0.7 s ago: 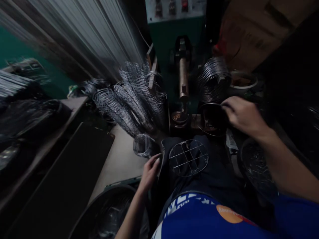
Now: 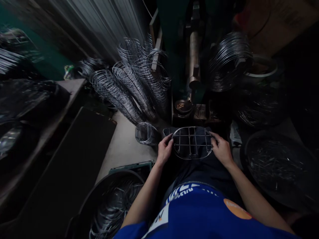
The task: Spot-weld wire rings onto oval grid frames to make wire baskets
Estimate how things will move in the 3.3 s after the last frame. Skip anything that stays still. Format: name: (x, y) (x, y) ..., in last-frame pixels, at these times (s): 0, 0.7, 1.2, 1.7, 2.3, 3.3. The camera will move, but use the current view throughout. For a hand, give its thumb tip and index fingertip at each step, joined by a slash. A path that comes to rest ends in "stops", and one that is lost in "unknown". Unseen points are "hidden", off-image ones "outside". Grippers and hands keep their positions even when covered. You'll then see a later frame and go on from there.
oval wire grid frame: (192, 143) (194, 143) (197, 149) (195, 145) stops
oval wire ring: (192, 143) (194, 143) (192, 122) (195, 144) stops
left hand: (174, 138)/(173, 133) (177, 142)/(177, 133) (161, 131)/(163, 119) (176, 141)/(177, 132) (179, 147)/(179, 136) (162, 81)/(160, 75)
right hand: (212, 138)/(207, 132) (213, 143)/(211, 135) (215, 132)/(217, 113) (215, 136)/(210, 131) (215, 144)/(211, 135) (216, 144)/(211, 136)

